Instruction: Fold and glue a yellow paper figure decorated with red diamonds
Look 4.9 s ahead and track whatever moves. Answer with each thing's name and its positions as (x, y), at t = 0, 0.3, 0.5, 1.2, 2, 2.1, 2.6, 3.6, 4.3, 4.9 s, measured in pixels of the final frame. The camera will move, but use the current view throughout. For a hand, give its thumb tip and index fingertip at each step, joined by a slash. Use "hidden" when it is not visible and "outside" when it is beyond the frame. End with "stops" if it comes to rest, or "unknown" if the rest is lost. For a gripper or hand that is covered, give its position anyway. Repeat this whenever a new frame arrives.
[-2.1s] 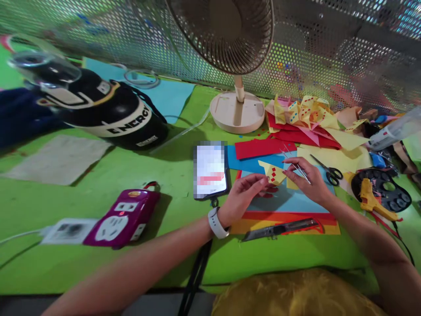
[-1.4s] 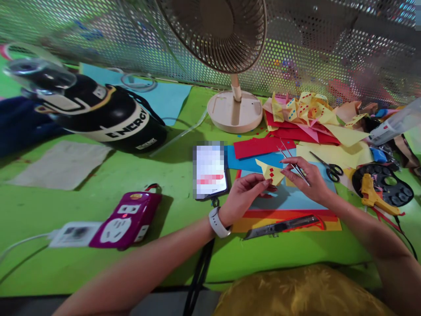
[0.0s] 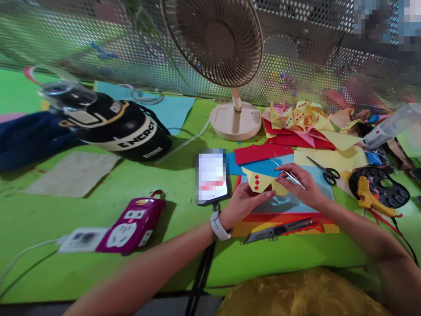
yellow paper figure with red diamonds: (263, 182) (261, 181) (258, 180) stops
metal tweezers: (289, 173) (297, 164) (312, 157) (296, 192) stops
yellow hot glue gun: (370, 197) (370, 197) (370, 197) (358, 188) (387, 189) (381, 189) (305, 192) (300, 191) stops
left hand: (274, 194)/(273, 187) (272, 189)/(270, 186) (272, 185)/(270, 185) stops
right hand: (278, 179)/(275, 171) (290, 168)/(284, 158) (309, 157)/(289, 149) (364, 196)/(349, 180) (379, 198)/(386, 190) unknown

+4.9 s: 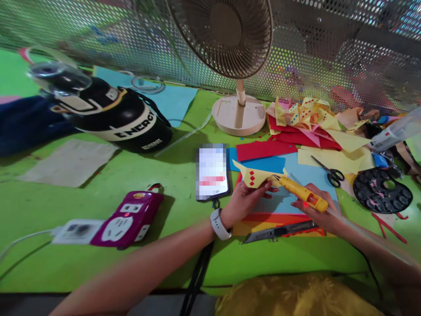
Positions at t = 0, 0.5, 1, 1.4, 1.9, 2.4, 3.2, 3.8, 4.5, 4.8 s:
metal tweezers: (299, 193) (299, 193) (299, 193) (299, 193) (299, 193) (299, 193) (299, 181) (309, 164) (293, 137) (288, 138)
yellow hot glue gun: (303, 193) (303, 193) (303, 193) (303, 193) (343, 182) (375, 196) (376, 202) stops
right hand: (292, 203)/(302, 201) (292, 203)/(302, 200) (293, 202)/(303, 201) (293, 202)/(304, 202) (334, 191)/(342, 185) (373, 206)/(376, 196) (307, 190)/(309, 190) (306, 163)/(307, 167) (286, 135)/(284, 138) (281, 139)/(276, 141)

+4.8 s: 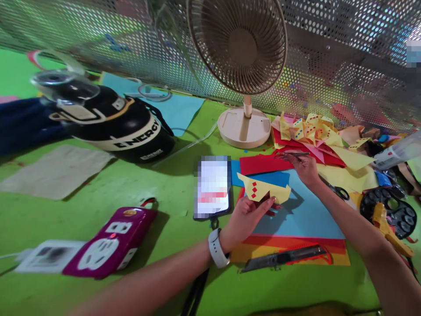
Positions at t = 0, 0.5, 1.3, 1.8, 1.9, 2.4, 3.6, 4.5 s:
metal tweezers: (294, 154) (293, 154) (322, 180) (316, 203) (315, 203) (315, 202) (312, 195) (313, 193)
small red paper diamond: hidden hidden (285, 174) (277, 189) stops
right hand: (287, 155)/(282, 156) (287, 153)/(281, 156) (309, 179)/(302, 177) (302, 201)/(294, 197) (301, 203)/(294, 197) (303, 202)/(295, 195) (305, 197)/(296, 192) (304, 196)/(297, 189)

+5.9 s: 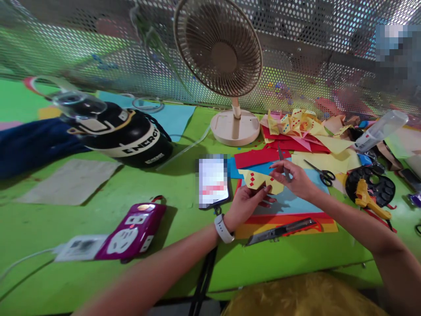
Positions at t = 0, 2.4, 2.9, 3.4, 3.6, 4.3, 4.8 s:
metal tweezers: (284, 164) (298, 194) stops
yellow hot glue gun: (368, 198) (324, 178) (311, 184) (299, 188) stops
right hand: (272, 173)/(271, 170) (312, 189)/(309, 190) unknown

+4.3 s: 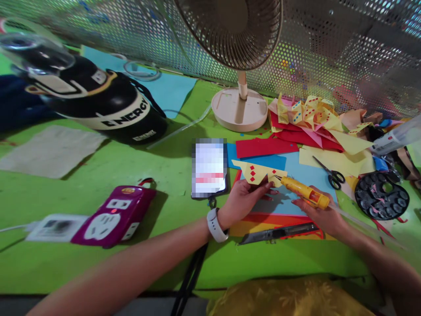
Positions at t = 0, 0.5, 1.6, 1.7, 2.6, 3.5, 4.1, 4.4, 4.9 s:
metal tweezers: (303, 196) (303, 196) (303, 196) (303, 196) (312, 193) (303, 155) (290, 150) stops
yellow hot glue gun: (305, 191) (305, 192) (368, 190) (373, 194) (366, 189) stops
right hand: (293, 201)/(297, 202) (294, 201)/(297, 202) (362, 194)/(370, 180) (368, 198)/(378, 185) (312, 194)/(302, 193) (292, 157)/(286, 152) (282, 153)/(278, 147) stops

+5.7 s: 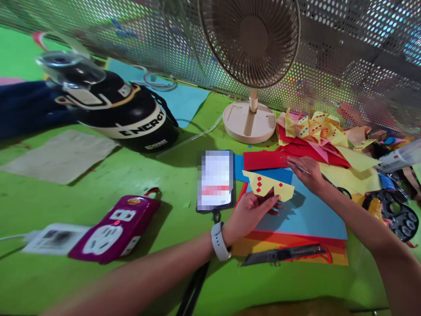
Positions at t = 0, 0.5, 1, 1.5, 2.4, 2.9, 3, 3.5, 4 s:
metal tweezers: (297, 165) (296, 163) (302, 159) (299, 158) (320, 187) (319, 190) stops
left hand: (282, 199)/(281, 205) (281, 199)/(281, 205) (281, 198)/(279, 202) (281, 199)/(280, 204) (282, 198)/(279, 195) (280, 198)/(279, 191) (280, 197)/(279, 191) (281, 197)/(279, 193) (281, 199)/(279, 195)
right hand: (288, 166)/(284, 161) (289, 163)/(284, 160) (292, 158)/(289, 156) (292, 158)/(288, 158) (312, 182)/(309, 183) (310, 184)/(307, 185) (309, 184)/(306, 185) (307, 186)/(304, 186) (307, 189)/(303, 188)

